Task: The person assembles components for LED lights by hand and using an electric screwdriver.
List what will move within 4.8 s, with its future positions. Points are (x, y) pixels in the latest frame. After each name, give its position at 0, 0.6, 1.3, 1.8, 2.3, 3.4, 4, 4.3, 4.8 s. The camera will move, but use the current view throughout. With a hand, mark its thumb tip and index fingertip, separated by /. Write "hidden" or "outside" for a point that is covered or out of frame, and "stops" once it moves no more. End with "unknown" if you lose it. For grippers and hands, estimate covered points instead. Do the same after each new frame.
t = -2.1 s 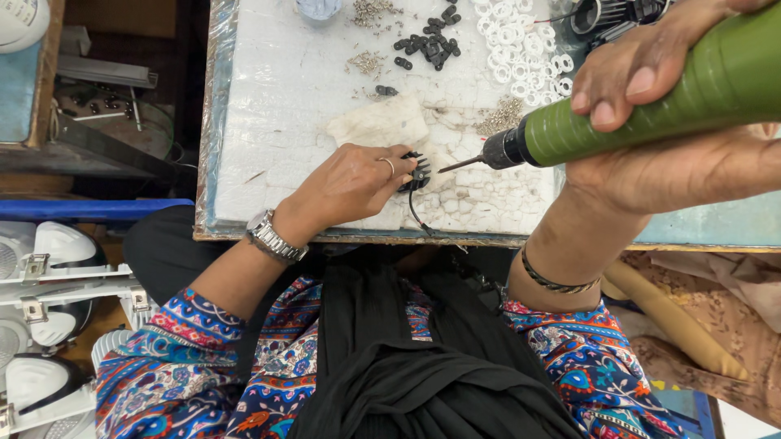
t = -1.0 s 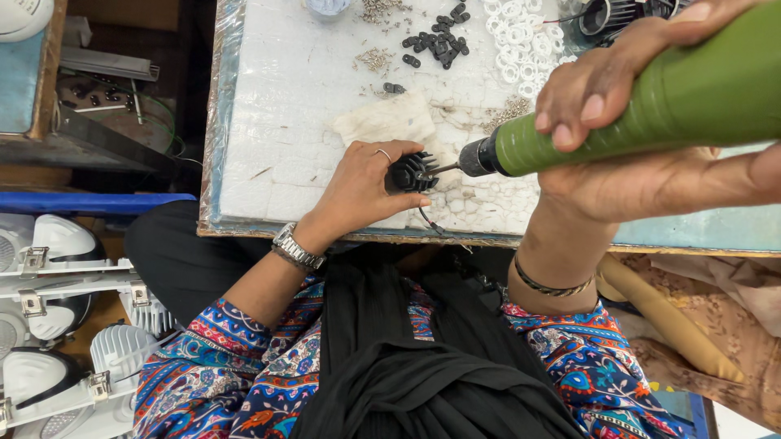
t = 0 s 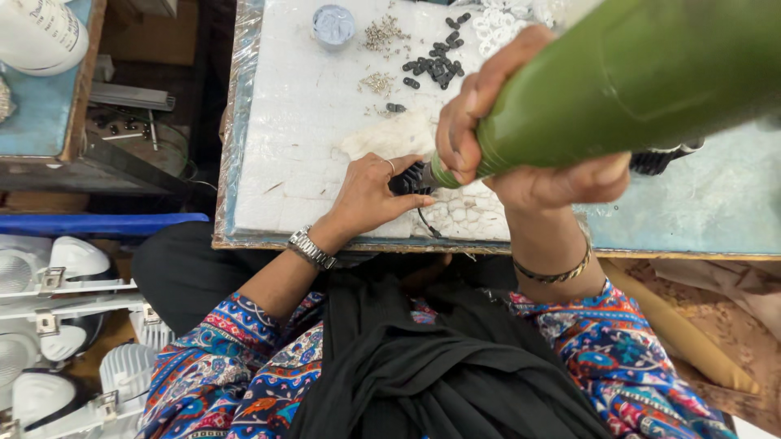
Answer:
green electric screwdriver: (586, 95) (608, 35) outside outside outside hidden hidden outside hidden
black finned LED housing with wire: (410, 179) (412, 177) (384, 178) (401, 173) (405, 163) (387, 156) (281, 115) (327, 158) (320, 155)
off-white cloth: (390, 138) (390, 138) (390, 138) (397, 206) (402, 204) (392, 201) (394, 156) (424, 143) (425, 161)
left hand: (432, 204)/(421, 158) (427, 191)/(423, 170) (374, 201)/(411, 184) (397, 189)/(400, 143) (406, 151)/(406, 133) (397, 162)/(388, 130) (278, 111)/(258, 88) (341, 159)/(319, 140) (333, 173)/(315, 135)
right hand: (638, 160)/(492, 101) (752, 51)/(577, 15) (671, 14)/outside outside outside (405, 207)/(412, 155) (394, 185)/(401, 142) (434, 156)/(440, 117) (523, 158)/(526, 125)

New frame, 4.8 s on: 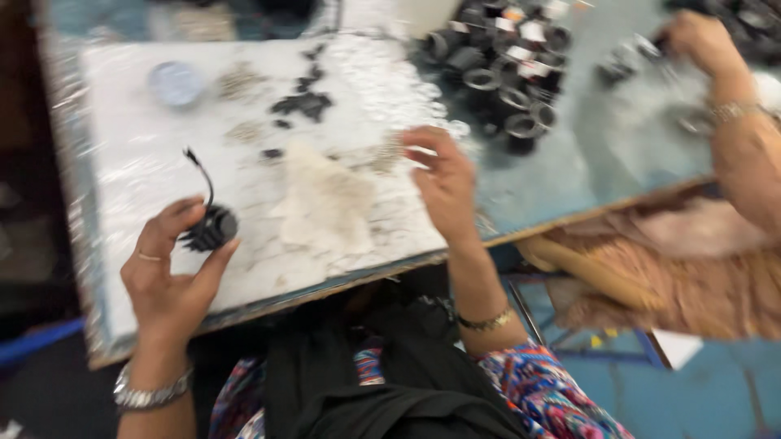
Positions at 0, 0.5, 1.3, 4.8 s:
black finned LED housing with wire: (211, 227) (255, 207) (253, 222) (324, 223)
off-white cloth: (325, 201) (329, 198) (299, 237) (299, 237)
left hand: (232, 240)/(197, 209) (285, 221)/(234, 187) (283, 240)/(237, 201) (332, 234)/(328, 200)
right hand: (418, 172)/(408, 144) (346, 191)/(344, 149) (349, 164)/(348, 138) outside

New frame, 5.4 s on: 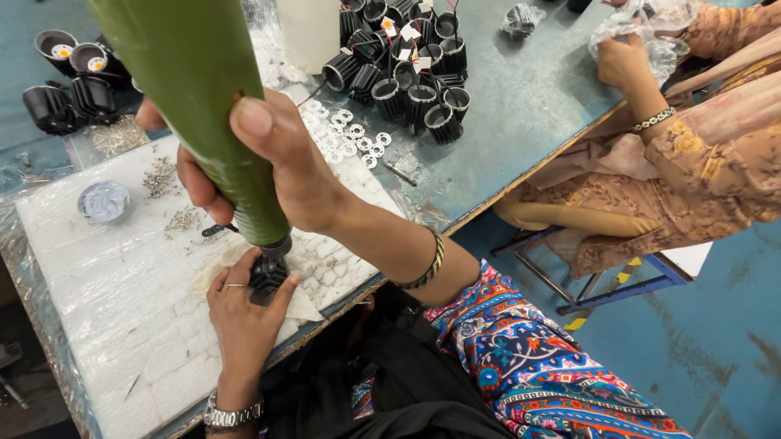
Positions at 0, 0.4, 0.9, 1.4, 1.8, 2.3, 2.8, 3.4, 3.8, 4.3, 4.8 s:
green electric screwdriver: (214, 104) (227, 115) (258, 120) (230, 102) (263, 132) (264, 149) (263, 151) (221, 156) (240, 143) (239, 151) (274, 148)
left hand: (297, 277)/(260, 251) (292, 276)/(262, 251) (298, 287)/(277, 267) (294, 288)/(268, 276) (292, 280)/(272, 266) (291, 273)/(279, 250) (291, 273)/(277, 250) (282, 268)/(269, 258) (290, 280)/(267, 254) stops
right hand: (242, 109)/(152, 121) (270, 124)/(173, 130) (293, 125)/(192, 123) (279, 133)/(177, 132) (324, 112)/(212, 107) (350, 135)/(269, 162) (345, 127)/(249, 151) (266, 185)/(191, 155) (295, 129)/(217, 147) (301, 135)/(199, 146) (367, 140)/(234, 148)

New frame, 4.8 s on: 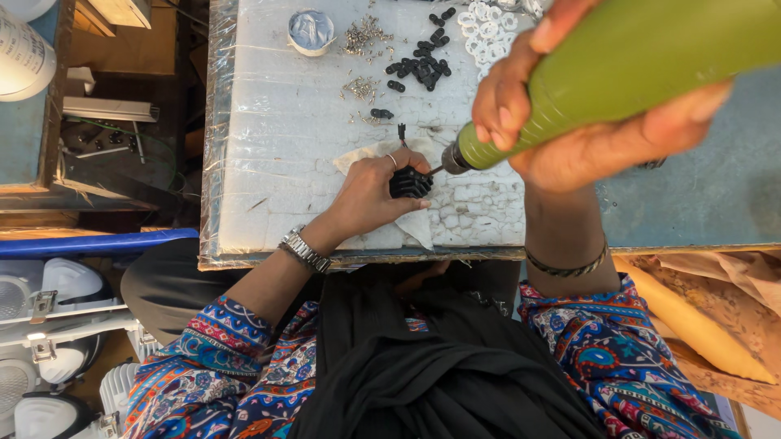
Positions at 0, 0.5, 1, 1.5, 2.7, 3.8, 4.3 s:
green electric screwdriver: (598, 73) (588, 64) (450, 50) (497, 14) (547, 25) (550, 48) (558, 55)
black finned LED housing with wire: (410, 184) (409, 187) (406, 174) (375, 164) (395, 172) (400, 178) (399, 178)
left hand: (426, 207)/(422, 171) (425, 210)/(421, 174) (420, 186)/(417, 162) (403, 181)/(374, 140) (408, 190)/(397, 156) (408, 200)/(409, 170) (406, 201)/(408, 171)
right hand: (733, 120)/(545, 51) (697, 118)/(514, 58) outside/(427, 24) outside outside (715, 43)/(532, 40) (740, 62)/(527, 71)

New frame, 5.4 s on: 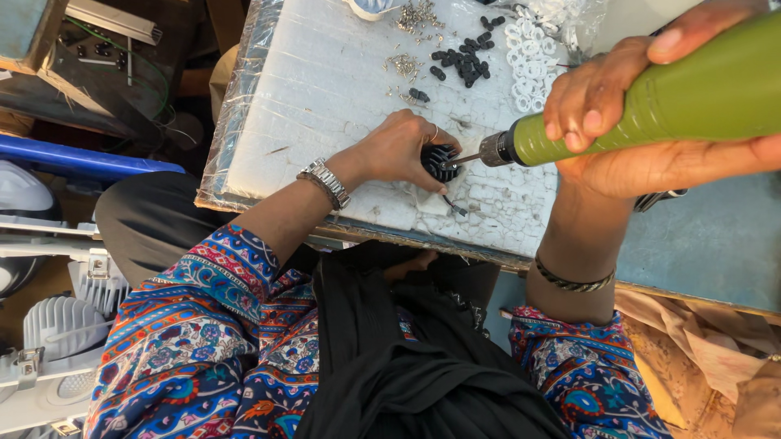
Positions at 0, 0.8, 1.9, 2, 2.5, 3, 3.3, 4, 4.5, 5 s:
green electric screwdriver: (653, 107) (656, 139) (649, 85) (649, 91) (634, 94) (647, 76) (637, 59) (680, 48) (711, 58) (720, 69)
black finned LED housing with wire: (439, 161) (439, 170) (434, 163) (436, 162) (442, 164) (439, 165) (446, 180) (430, 184) (430, 168) (448, 183)
left hand: (437, 194)/(452, 149) (436, 199)/(451, 157) (442, 194)/(450, 152) (441, 189)/(444, 156) (432, 174)/(439, 155) (431, 179)/(432, 158) (438, 168)/(431, 168) (424, 178)/(423, 173) (439, 115)/(432, 107) (455, 226)/(475, 166)
right hand: outside/(671, 54) outside/(667, 102) outside/(635, 57) outside/(642, 56) (763, 145)/(622, 57) (773, 123)/(640, 46) outside/(661, 21) outside outside/(677, 34) outside/(656, 64)

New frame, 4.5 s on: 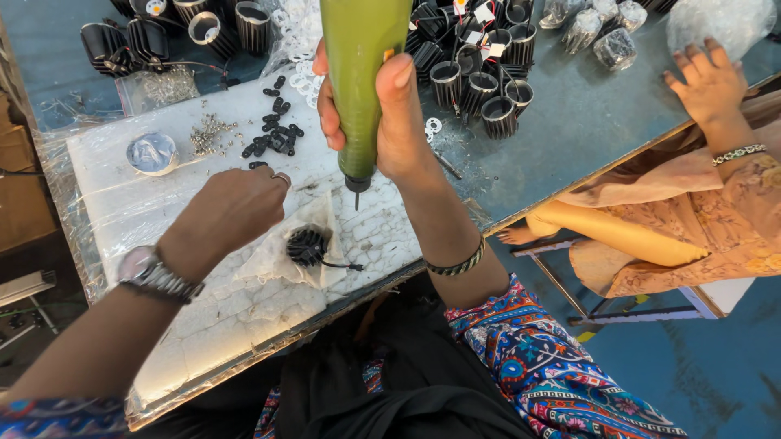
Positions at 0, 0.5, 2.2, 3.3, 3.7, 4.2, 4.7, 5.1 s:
green electric screwdriver: (360, 67) (382, 63) (373, 60) hidden hidden (271, 54) hidden hidden
black finned LED housing with wire: (306, 245) (322, 249) (279, 249) (201, 212) (140, 278) (179, 251) (262, 340) (264, 303)
off-white cloth: (290, 254) (290, 254) (290, 254) (264, 279) (273, 267) (203, 183) (291, 240) (303, 244)
left hand: (278, 205)/(271, 202) (343, 282)/(320, 229) (292, 267)/(263, 237) (195, 194)/(183, 181) (122, 253)/(147, 245) (165, 219)/(186, 183) (287, 321)/(298, 301) (286, 291)/(289, 261)
right hand: (412, 72)/(324, 71) (429, 87)/(342, 90) (369, 41)/(387, 11) (288, 259)/(267, 230) (292, 241)/(285, 226) (240, 169)/(237, 150) (347, 268)/(341, 257) (340, 239)/(344, 230)

